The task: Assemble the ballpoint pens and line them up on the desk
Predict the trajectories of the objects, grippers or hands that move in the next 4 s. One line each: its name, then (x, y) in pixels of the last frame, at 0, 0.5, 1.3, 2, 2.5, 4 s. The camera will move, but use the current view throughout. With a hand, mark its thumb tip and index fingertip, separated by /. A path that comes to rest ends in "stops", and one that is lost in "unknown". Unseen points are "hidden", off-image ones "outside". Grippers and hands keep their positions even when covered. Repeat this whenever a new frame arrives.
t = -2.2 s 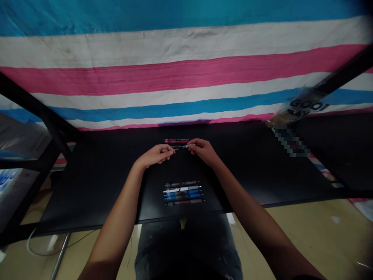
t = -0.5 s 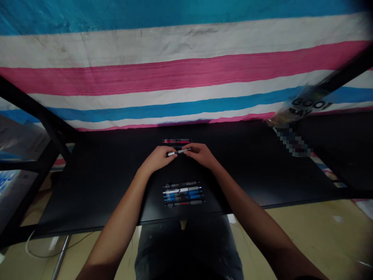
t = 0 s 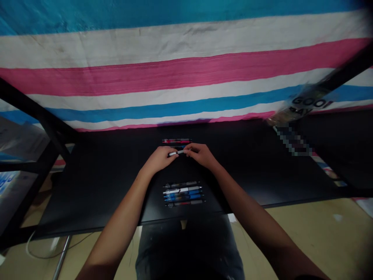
white ballpoint pen: (178, 152) (178, 153) (177, 153) (177, 154) (178, 153) (154, 141)
left hand: (178, 155)/(181, 155) (178, 155)/(180, 155) (177, 155)/(179, 155) (177, 156)/(179, 155) (178, 156)/(179, 156) (133, 133)/(142, 142)
right hand: (183, 151)/(183, 152) (185, 151)/(186, 154) (186, 151)/(185, 152) (186, 150)/(187, 154) (185, 153)/(185, 151) (190, 146)/(189, 145)

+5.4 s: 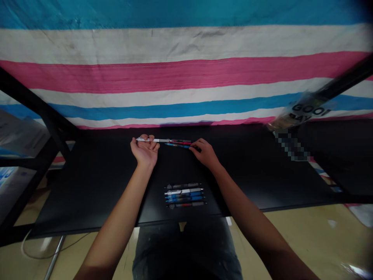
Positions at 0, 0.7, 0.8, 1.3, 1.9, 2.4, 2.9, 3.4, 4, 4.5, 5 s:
right hand: (190, 147)/(190, 148) (190, 148)/(190, 146) (190, 147)/(189, 146) (189, 146)/(188, 143) (179, 146)/(175, 144) (180, 151)/(175, 144) (182, 152)/(179, 147) (182, 151)/(180, 150) stops

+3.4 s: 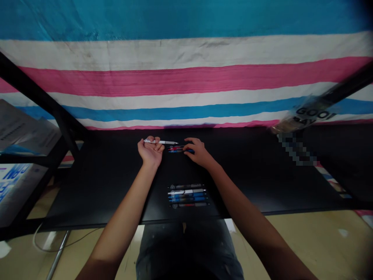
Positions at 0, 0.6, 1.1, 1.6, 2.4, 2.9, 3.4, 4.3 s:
white ballpoint pen: (161, 142) (161, 142) (161, 142) (161, 142) (169, 143) (185, 149) (183, 157) (181, 155)
left hand: (143, 138)/(150, 142) (143, 138)/(150, 142) (143, 138)/(150, 143) (144, 138)/(150, 143) (153, 133)/(162, 140) (175, 153)/(176, 150) (172, 160)/(172, 159) (168, 153)/(169, 153)
right hand: (186, 153)/(183, 152) (185, 152)/(184, 152) (185, 151)/(184, 151) (186, 152)/(185, 152) (186, 150)/(184, 144) (197, 150)/(196, 148) (195, 156)/(193, 155) (195, 156)/(194, 156)

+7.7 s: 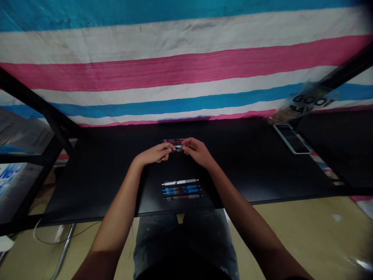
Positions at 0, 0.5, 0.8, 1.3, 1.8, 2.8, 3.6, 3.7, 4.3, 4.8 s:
right hand: (182, 148)/(182, 145) (201, 132)/(202, 135) (208, 129)/(206, 135) (189, 140)/(189, 142) (183, 144)/(183, 146) (183, 146)/(183, 147) (183, 147)/(179, 146) (183, 145)/(179, 146) (184, 145)/(184, 145) (186, 143)/(187, 146)

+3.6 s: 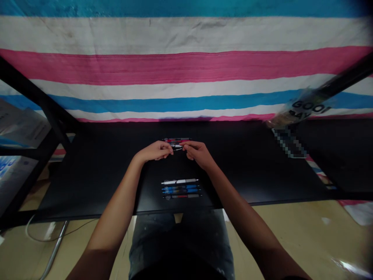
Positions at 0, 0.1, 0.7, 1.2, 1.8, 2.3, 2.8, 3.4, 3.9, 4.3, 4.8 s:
right hand: (184, 146)/(180, 144) (185, 144)/(180, 145) (185, 144)/(185, 144) (187, 142)/(188, 145) (187, 142)/(187, 144) (187, 142)/(187, 143) (187, 142)/(187, 143) (187, 142)/(188, 145) (185, 145)/(185, 145) (184, 145)/(184, 147) (183, 145)/(182, 140)

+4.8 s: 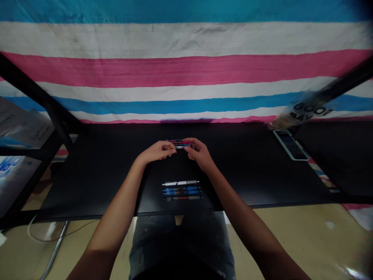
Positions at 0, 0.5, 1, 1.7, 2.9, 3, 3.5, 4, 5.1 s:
gray ballpoint pen: (178, 148) (177, 148) (177, 147) (179, 149) (180, 144) (180, 144) (180, 144) (179, 142) (162, 140)
left hand: (177, 151)/(175, 154) (176, 151)/(174, 151) (177, 151)/(175, 152) (177, 152)/(176, 153) (175, 148)/(173, 150) (175, 148)/(175, 149) (171, 146)/(172, 146) (173, 142)/(173, 138) (164, 131)/(161, 128)
right hand: (185, 147)/(184, 142) (193, 140)/(194, 140) (193, 142)/(196, 141) (191, 142)/(192, 142) (189, 143)/(187, 142) stops

